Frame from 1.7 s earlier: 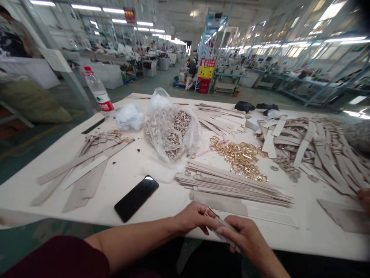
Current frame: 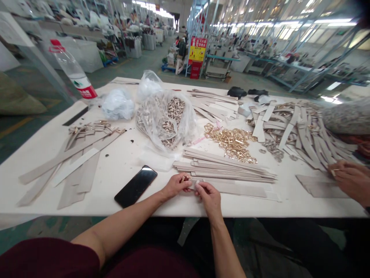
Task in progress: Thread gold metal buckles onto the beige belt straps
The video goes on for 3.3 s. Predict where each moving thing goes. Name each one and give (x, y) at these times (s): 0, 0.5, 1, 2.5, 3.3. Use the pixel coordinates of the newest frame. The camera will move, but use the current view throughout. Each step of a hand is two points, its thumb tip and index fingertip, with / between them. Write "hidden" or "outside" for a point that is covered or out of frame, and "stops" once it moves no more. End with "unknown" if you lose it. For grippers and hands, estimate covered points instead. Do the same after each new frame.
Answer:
beige strap with gold buckle: (231, 189) (231, 196) (222, 193) outside outside
small beige keeper loop: (195, 185) (194, 186) (193, 183) (192, 251) (194, 251)
left hand: (193, 183)/(191, 181) (192, 184)/(193, 185) (191, 183)/(194, 180) (190, 242)/(189, 235) (189, 242)/(190, 237)
right hand: (197, 186)/(197, 185) (191, 188)/(196, 176) (187, 188)/(191, 173) (188, 248)/(188, 250) (195, 254)/(192, 252)

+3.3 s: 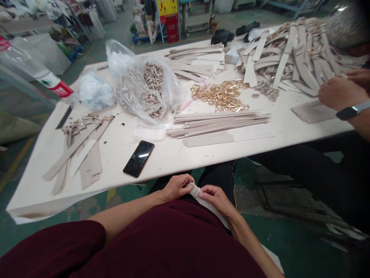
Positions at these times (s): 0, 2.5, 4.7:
beige strap with gold buckle: (228, 224) (82, 136) (82, 136)
left hand: (193, 188)/(194, 186) (122, 114)/(121, 111) (191, 152)/(194, 151)
right hand: (199, 195)/(198, 195) (182, 182)/(185, 187) unknown

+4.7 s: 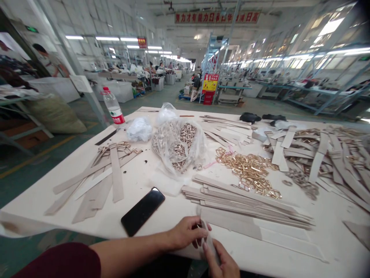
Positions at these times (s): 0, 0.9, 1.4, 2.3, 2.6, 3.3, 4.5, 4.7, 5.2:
beige belt strap: (213, 253) (237, 264) (236, 273) outside outside outside outside outside (241, 268)
small beige keeper loop: hidden (210, 185) (220, 227) (224, 248) (225, 242) (218, 232) (220, 256) (220, 245) (235, 249)
left hand: (206, 229)/(209, 225) (210, 185)/(210, 187) (222, 228)/(227, 228) (228, 243)/(226, 243) (227, 241)/(223, 245) (216, 232)/(210, 231) (218, 262)/(223, 241) (218, 258)/(224, 239) (235, 257)/(240, 248)

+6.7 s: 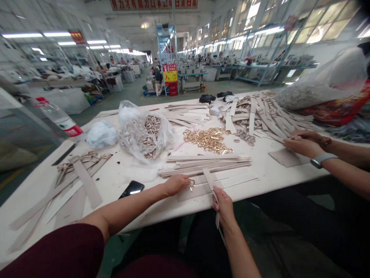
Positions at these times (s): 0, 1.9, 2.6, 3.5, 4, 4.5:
beige belt strap: (216, 202) (211, 210) (215, 227) (205, 215) (199, 237) (194, 218)
gold metal buckle: (192, 183) (193, 177) (203, 200) (199, 204) (188, 214) (181, 204)
left hand: (188, 185)/(189, 187) (191, 181)/(191, 179) (199, 202)/(202, 200) (195, 202)/(202, 199) (191, 224)/(186, 219) (186, 212)/(188, 210)
right hand: (214, 186)/(214, 191) (208, 200)/(206, 198) (204, 205)/(204, 207) (202, 205)/(205, 216) (194, 222)/(192, 228) unknown

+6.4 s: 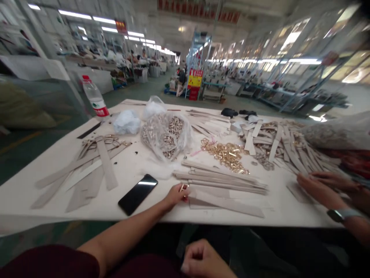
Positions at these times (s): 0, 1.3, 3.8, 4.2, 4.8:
beige belt strap: (224, 203) (230, 214) hidden outside outside
gold metal buckle: (184, 188) (189, 199) hidden (187, 244) (185, 245)
small beige keeper loop: hidden (197, 203) hidden (194, 259) (191, 259)
left hand: (192, 193)/(188, 193) (194, 202)/(195, 200) unknown

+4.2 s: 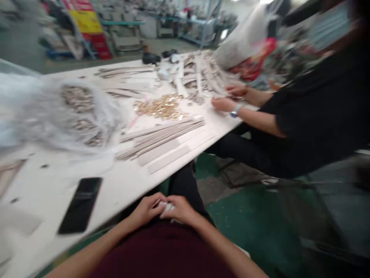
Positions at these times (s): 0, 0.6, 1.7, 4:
beige belt strap: (199, 228) (201, 230) (200, 229) (88, 223)
gold metal buckle: (158, 203) (157, 206) (151, 219) outside
small beige keeper loop: (168, 207) (165, 210) (160, 220) hidden
left hand: (172, 202)/(171, 200) (165, 206)/(166, 205) (159, 229)/(158, 217) outside/(25, 206)
right hand: (158, 221)/(161, 211) (164, 210)/(171, 211) (165, 219)/(170, 220) unknown

